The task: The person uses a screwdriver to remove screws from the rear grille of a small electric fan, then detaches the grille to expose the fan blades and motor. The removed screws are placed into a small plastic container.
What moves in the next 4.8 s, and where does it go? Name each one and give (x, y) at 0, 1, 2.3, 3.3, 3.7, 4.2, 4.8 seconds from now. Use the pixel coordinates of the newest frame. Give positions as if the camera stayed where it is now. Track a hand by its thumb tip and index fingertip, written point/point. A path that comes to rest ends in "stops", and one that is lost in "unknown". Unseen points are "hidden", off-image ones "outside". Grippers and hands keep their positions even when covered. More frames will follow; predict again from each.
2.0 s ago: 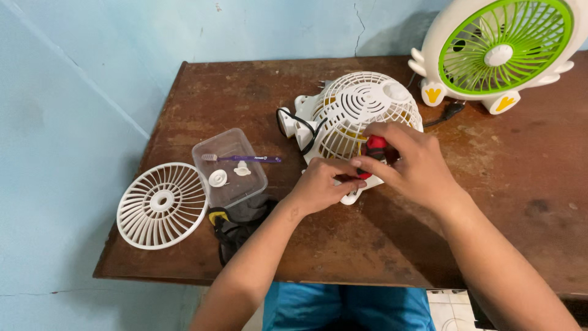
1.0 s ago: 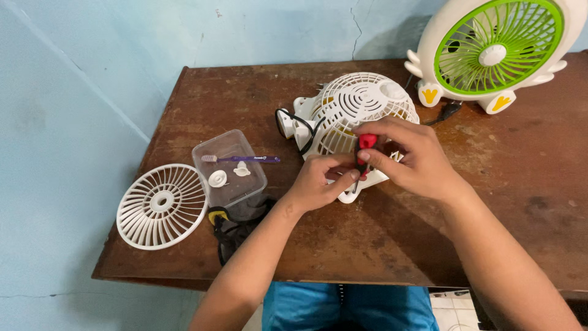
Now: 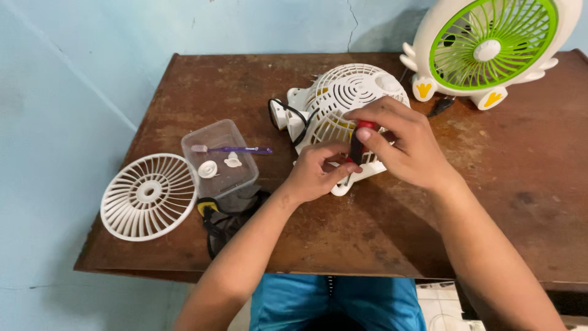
left hand: (356, 166)/(359, 154) (349, 161)/(352, 139) (351, 167)/(357, 157) (354, 168)/(349, 146) (349, 163)/(353, 156) (355, 164)/(353, 147) (356, 169)/(348, 147)
right hand: (360, 132)/(351, 116) (350, 143)/(350, 125) (363, 146)/(355, 126) (354, 143)/(364, 122) (362, 143)/(354, 120) (348, 133)/(359, 113) (347, 141)/(349, 125)

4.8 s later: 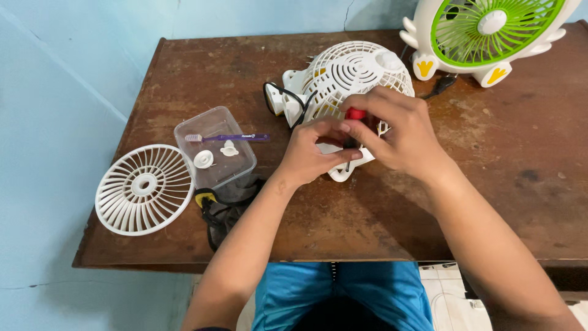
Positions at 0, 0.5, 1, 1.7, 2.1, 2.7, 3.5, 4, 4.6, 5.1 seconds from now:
red and black screwdriver: (353, 131) (356, 134) (358, 139) (359, 135) (358, 133) (361, 129) (381, 121) (337, 94) (248, 109) (246, 114)
round white plastic cap: (203, 159) (203, 159) (203, 159) (203, 159) (203, 159) (203, 159) (203, 159) (203, 159) (214, 151) hidden
left hand: (357, 155)/(348, 132) (355, 154)/(352, 144) (351, 156)/(356, 150) (353, 157)/(355, 141) (351, 153)/(356, 141) (296, 152)/(308, 143) (329, 171)/(341, 160) (222, 164)/(231, 151) (214, 163)/(216, 154) (217, 167)/(230, 145)
right hand: (348, 126)/(350, 109) (365, 128)/(354, 105) (358, 139)/(359, 112) (352, 134)/(365, 111) (346, 132)/(364, 110) (368, 111)/(375, 96) (379, 91)/(368, 91) (341, 65)/(341, 51) (247, 118)/(248, 97) (246, 124)/(248, 103)

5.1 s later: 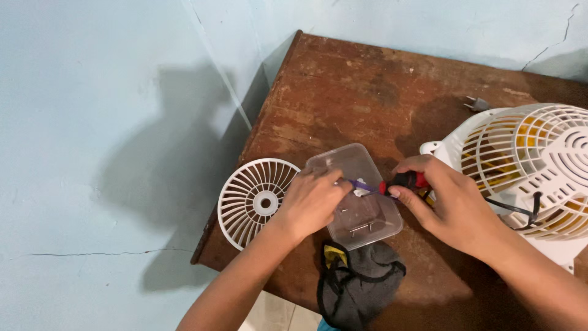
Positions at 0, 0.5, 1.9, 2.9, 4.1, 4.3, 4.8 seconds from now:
red and black screwdriver: (397, 183) (408, 186) (568, 243) outside (572, 248) (581, 252) outside
small metal screw: hidden hidden (430, 225) (513, 264) hidden hidden hidden
left hand: (326, 209)/(346, 188) (337, 197)/(340, 198) (415, 225)/(419, 218) (507, 270)/(512, 250) (538, 271)/(532, 253) (536, 269)/(529, 255) (566, 271)/(564, 247)
right hand: (394, 195)/(403, 170) (404, 196)/(414, 171) (586, 255)/outside outside (564, 274)/outside outside (586, 255)/outside

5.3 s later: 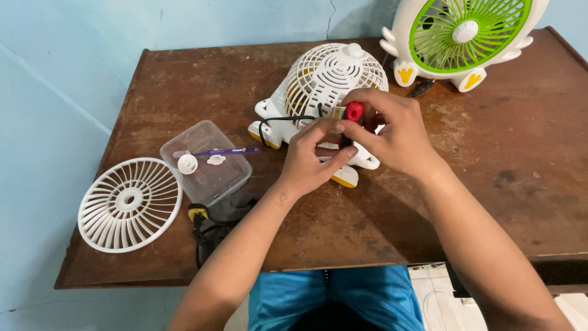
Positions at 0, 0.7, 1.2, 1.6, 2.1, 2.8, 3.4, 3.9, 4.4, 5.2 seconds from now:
left hand: (349, 148)/(345, 128) (355, 154)/(349, 129) (348, 153)/(352, 144) (351, 160)/(352, 148) (354, 158)/(351, 138) (346, 152)/(347, 134) (349, 153)/(353, 146) (351, 151)/(347, 132) stops
right hand: (342, 125)/(348, 104) (347, 124)/(352, 106) (350, 127)/(348, 107) (340, 133)/(350, 116) (339, 131)/(348, 119) (347, 133)/(351, 112) (355, 134)/(345, 116) (353, 125)/(351, 109) (342, 126)/(349, 111) (337, 123)/(347, 112)

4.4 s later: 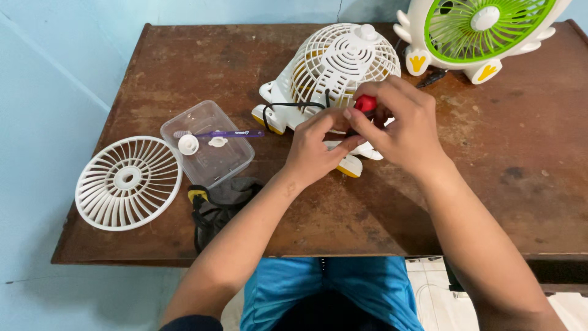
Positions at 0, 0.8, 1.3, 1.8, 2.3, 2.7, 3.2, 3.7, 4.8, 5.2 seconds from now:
left hand: (360, 138)/(353, 119) (361, 139)/(353, 122) (359, 142)/(361, 125) (360, 144)/(358, 130) (360, 145)/(357, 119) (356, 143)/(358, 130) (358, 144)/(354, 123) stops
right hand: (351, 112)/(359, 97) (346, 109)/(357, 97) (358, 121)/(359, 104) (358, 120)/(357, 95) (357, 120)/(361, 104) (370, 125)/(365, 98) (354, 122)/(359, 102) (360, 117)/(357, 96) (356, 108)/(366, 94) (353, 110)/(365, 96)

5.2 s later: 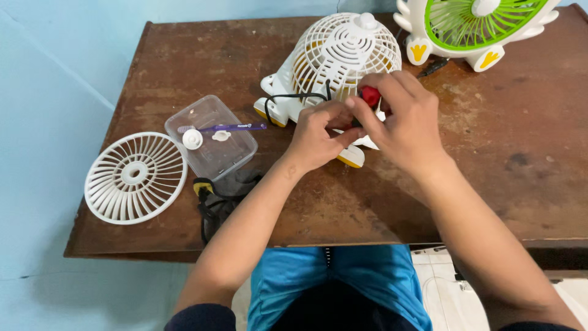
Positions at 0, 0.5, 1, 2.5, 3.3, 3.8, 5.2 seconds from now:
right hand: (354, 100)/(366, 86) (357, 109)/(365, 88) (353, 100)/(366, 83) (357, 100)/(369, 87) (358, 112)/(363, 93) (357, 107)/(369, 91) (359, 108)/(367, 89)

